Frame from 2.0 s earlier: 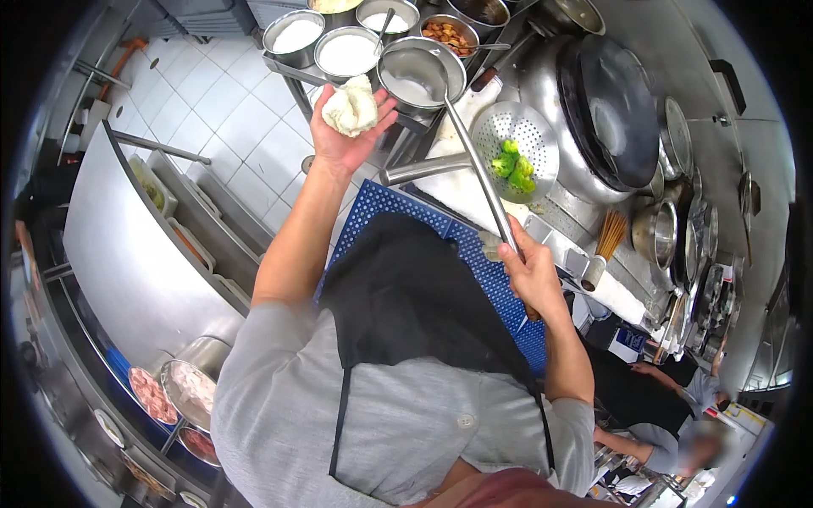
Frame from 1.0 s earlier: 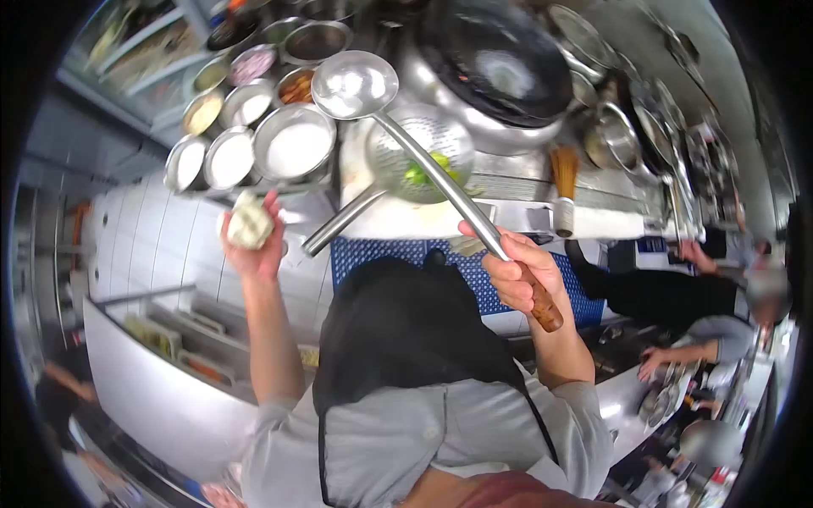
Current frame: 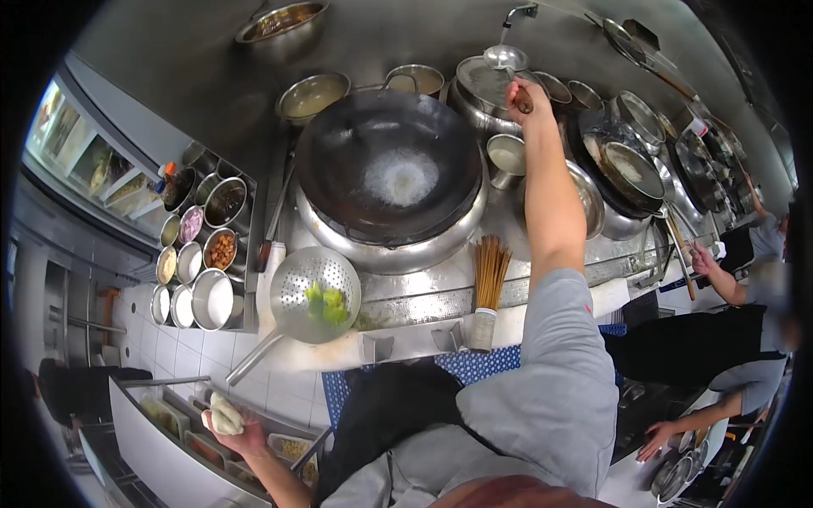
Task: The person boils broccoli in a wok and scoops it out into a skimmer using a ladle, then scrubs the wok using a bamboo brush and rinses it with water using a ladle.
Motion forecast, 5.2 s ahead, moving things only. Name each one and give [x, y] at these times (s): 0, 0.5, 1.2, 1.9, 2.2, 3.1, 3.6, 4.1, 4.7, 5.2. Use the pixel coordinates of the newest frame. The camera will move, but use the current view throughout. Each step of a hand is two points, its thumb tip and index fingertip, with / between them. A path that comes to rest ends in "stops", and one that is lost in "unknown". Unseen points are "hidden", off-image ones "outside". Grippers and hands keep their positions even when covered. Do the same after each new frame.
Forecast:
steel ladle with wooden handle: [511, 72] [459, 168] [411, 215] [413, 218] [408, 226] [423, 220] [434, 233] [404, 237] [406, 197] [428, 230]
white cloth: [225, 414] [236, 352] [367, 254] [382, 242] [325, 285] [286, 394] [312, 273] [268, 349] [254, 364] [369, 241]
perforated steel skimmer: [314, 296] [314, 296] [314, 296] [314, 296] [314, 296] [301, 287] [327, 156] [256, 213] [304, 286] [303, 285]
broccoli florets: [327, 304] [327, 304] [327, 304] [327, 304] [327, 304] [309, 294] [319, 178] [365, 207] [358, 185] [322, 228]
left hand: [204, 412]/[218, 400] [216, 344]/[239, 333] [378, 267]/[360, 238] [391, 253]/[382, 234] [336, 290]/[322, 266] [281, 393]/[291, 379] [324, 277]/[315, 262] [270, 351]/[268, 334] [255, 367]/[257, 346] [362, 222]/[375, 231]
right hand: [514, 76]/[517, 83] [497, 194]/[477, 198] [427, 250]/[426, 247] [428, 260]/[426, 249] [433, 274]/[435, 254] [425, 270]/[430, 246] [433, 302]/[448, 269] [435, 306]/[440, 273] [428, 248]/[436, 216] [454, 298]/[459, 262]

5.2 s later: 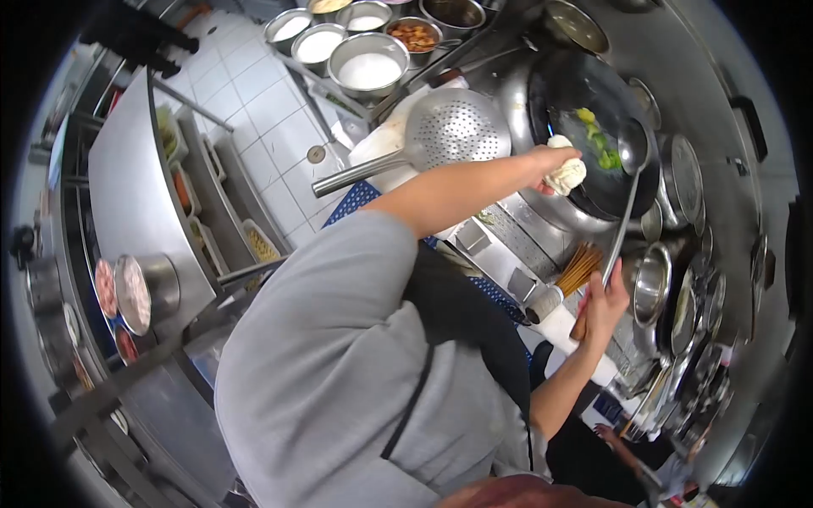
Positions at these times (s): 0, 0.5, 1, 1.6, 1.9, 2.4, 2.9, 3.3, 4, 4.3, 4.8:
steel ladle with wooden handle: [625, 218] [609, 247] [601, 217] [613, 238] [625, 229] [611, 202] [620, 248] [621, 229] [615, 240] [605, 251] [622, 232]
white cloth: [565, 169] [592, 180] [567, 171] [572, 176] [569, 168] [569, 170] [579, 182] [569, 194] [570, 184] [570, 167] [545, 210]
broccoli florets: [598, 140] [557, 114] [628, 150] [655, 149] [618, 151] [612, 146] [636, 171] [668, 151] [668, 162] [637, 168] [670, 153]
large black wok: [594, 133] [587, 138] [605, 141] [610, 148] [606, 141] [606, 142] [608, 147] [609, 157] [611, 156] [608, 148] [611, 159]
left hand: [579, 154]/[574, 169] [592, 168]/[587, 169] [573, 161]/[578, 169] [581, 166]/[581, 171] [578, 158]/[580, 166] [578, 160]/[580, 170] [590, 168]/[591, 175] [575, 181]/[579, 185] [576, 173]/[580, 179] [577, 153]/[582, 165] [558, 199]/[563, 201]
right hand: [596, 275]/[615, 256] [607, 323]/[620, 290] [592, 297]/[607, 266] [598, 325]/[611, 298] [596, 271]/[619, 256] [588, 253]/[603, 237] [608, 339]/[621, 305] [596, 303]/[617, 273] [593, 311]/[610, 285] [585, 321]/[603, 291] [592, 294]/[609, 272]

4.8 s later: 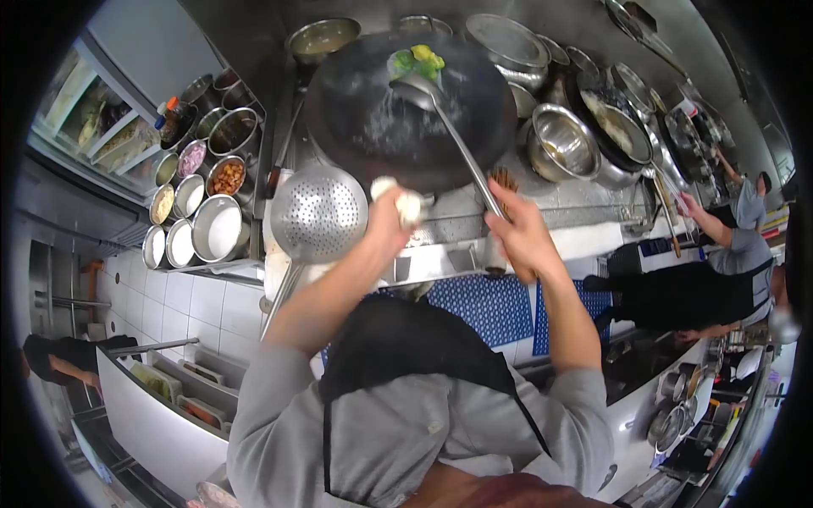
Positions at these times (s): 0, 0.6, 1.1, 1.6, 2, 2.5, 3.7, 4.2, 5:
steel ladle with wooden handle: [464, 152] [507, 160] [478, 170] [522, 175] [498, 186] [571, 281] [661, 449] [658, 444] [561, 102]
white cloth: [403, 203] [393, 210] [403, 169] [397, 215] [387, 196] [400, 153] [378, 143] [386, 142] [283, 275]
broccoli florets: [417, 62] [433, 72] [438, 120] [487, 122] [475, 123] [633, 227] [679, 440] [676, 450] hidden
large black wok: [410, 112] [422, 101] [429, 111] [403, 102] [432, 123] [411, 101] [412, 95] [418, 95] [405, 101]
left hand: [402, 185]/[408, 182] [399, 204]/[396, 192] [398, 162]/[407, 166] [401, 207]/[393, 197] [387, 180]/[391, 182] [396, 135]/[411, 140] [383, 119]/[389, 130] [386, 124]/[393, 130] [292, 281]/[280, 269]
right hand: [491, 221]/[491, 188] [537, 208]/[526, 197] [518, 209]/[495, 198] [564, 226]/[541, 219] [533, 239]/[508, 227] [560, 361]/[545, 325] [647, 446]/[646, 447] [643, 448]/[641, 446] [557, 130]/[561, 134]

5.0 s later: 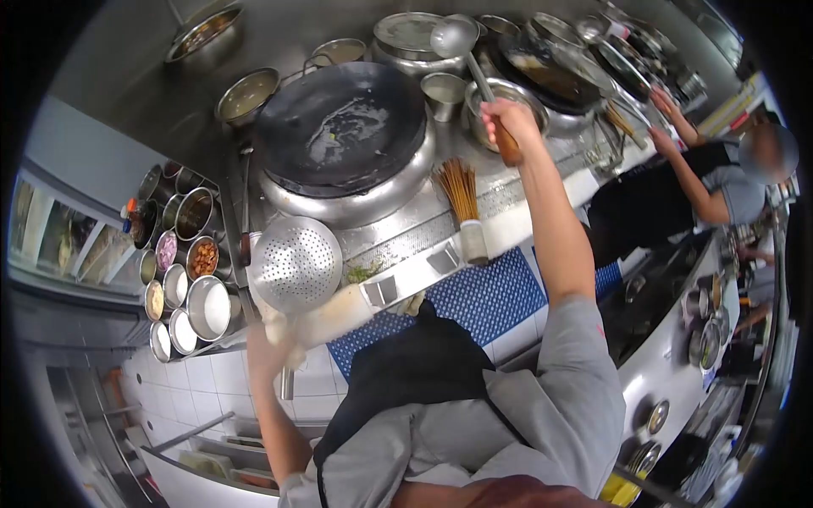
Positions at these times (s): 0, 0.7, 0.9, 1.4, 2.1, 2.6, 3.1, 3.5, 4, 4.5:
steel ladle with wooden handle: [478, 76] [432, 37] [424, 54] [412, 119] [431, 46] [405, 121] [412, 51] [420, 43] [396, 119] [326, 163]
white cloth: [280, 333] [312, 369] [285, 221] [320, 167] [289, 381] [280, 382] [256, 362] [271, 357] [356, 146] [296, 182]
perforated steel skimmer: [296, 265] [244, 218] [276, 126] [348, 126] [246, 250] [283, 281] [295, 262] stops
left hand: [290, 335]/[275, 328] [303, 368]/[292, 357] [278, 206]/[281, 202] [314, 147]/[327, 156] [280, 379]/[282, 363] [275, 378]/[279, 366] [252, 366]/[248, 355] [273, 357]/[261, 341] [330, 132]/[375, 132] [285, 175]/[319, 169]
right hand: [484, 105]/[488, 108] [447, 36]/[453, 40] [445, 56]/[440, 59] [443, 157]/[437, 153] [450, 41]/[454, 40] [445, 118]/[423, 128] [408, 82]/[411, 81] [431, 40]/[433, 42] [411, 121]/[414, 123] [481, 227]/[490, 208]

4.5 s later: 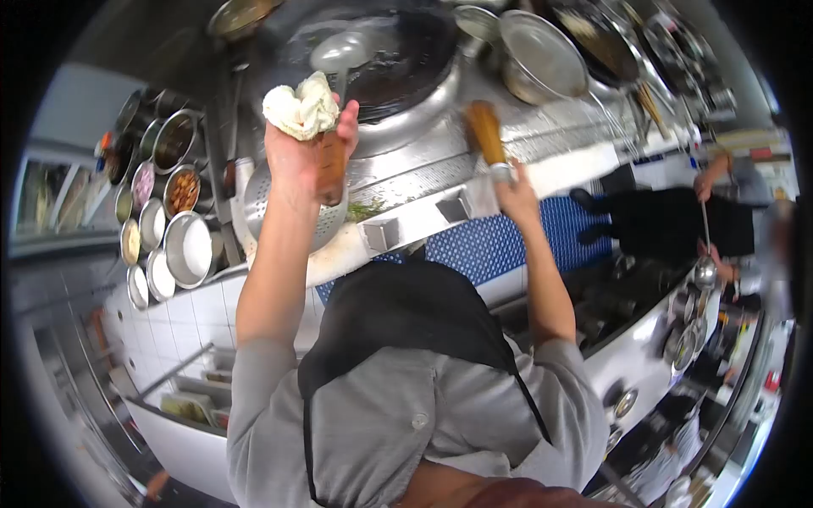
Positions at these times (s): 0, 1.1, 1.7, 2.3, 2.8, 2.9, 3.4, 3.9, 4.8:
steel ladle with wooden handle: [342, 86] [322, 82] [321, 82] [305, 99] [330, 44] [321, 84] [317, 77] [331, 96] [297, 85]
white cloth: [301, 107] [296, 124] [291, 109] [328, 134] [311, 121] [306, 124] [290, 109] [294, 123] [304, 125]
bamboo wok brush: [489, 142] [386, 48] [378, 69] [355, 63] [344, 68] [381, 55] [383, 63] [363, 53] [368, 42]
left hand: [287, 98]/[332, 93] [291, 106]/[303, 121] [268, 96]/[302, 94] [338, 151]/[317, 129] [312, 106]/[320, 122] [294, 106]/[315, 118] [272, 105]/[301, 95] [269, 112]/[307, 106] [307, 113]/[311, 130]
right hand: [502, 181]/[514, 162] [410, 65]/[408, 46] [412, 83]/[410, 64] [396, 82]/[391, 57] [386, 89]/[384, 65] [402, 76]/[404, 55] [406, 87]/[411, 68] [404, 71]/[392, 62] [402, 68]/[396, 51]

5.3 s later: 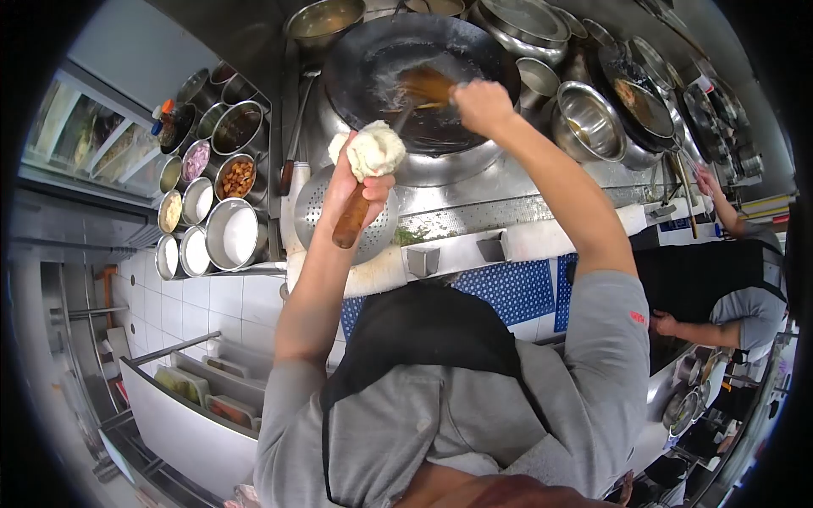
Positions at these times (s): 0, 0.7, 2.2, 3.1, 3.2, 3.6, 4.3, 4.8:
steel ladle with wooden handle: [399, 123] [398, 117] [402, 120] [411, 101] [414, 113] [336, 112] [347, 100] [524, 167]
white cloth: [371, 150] [378, 151] [368, 149] [387, 130] [382, 131] [315, 170] [325, 184] [481, 226]
bamboo wok brush: [433, 86] [418, 91] [451, 93] [448, 100] [465, 83] [492, 86] [479, 55] [538, 193]
left hand: [352, 134]/[382, 139] [361, 134]/[388, 143] [361, 128]/[370, 146] [368, 108]/[395, 119] [362, 108]/[391, 116] [319, 183]/[303, 161] [338, 193]/[323, 174] [484, 225]/[482, 219]
right hand: [468, 107]/[466, 103] [449, 110]/[449, 96] [485, 100]/[482, 83] [477, 117]/[480, 102] [480, 105]/[484, 88] [518, 92]/[515, 83] [524, 115]/[536, 87] [549, 236]/[525, 227]

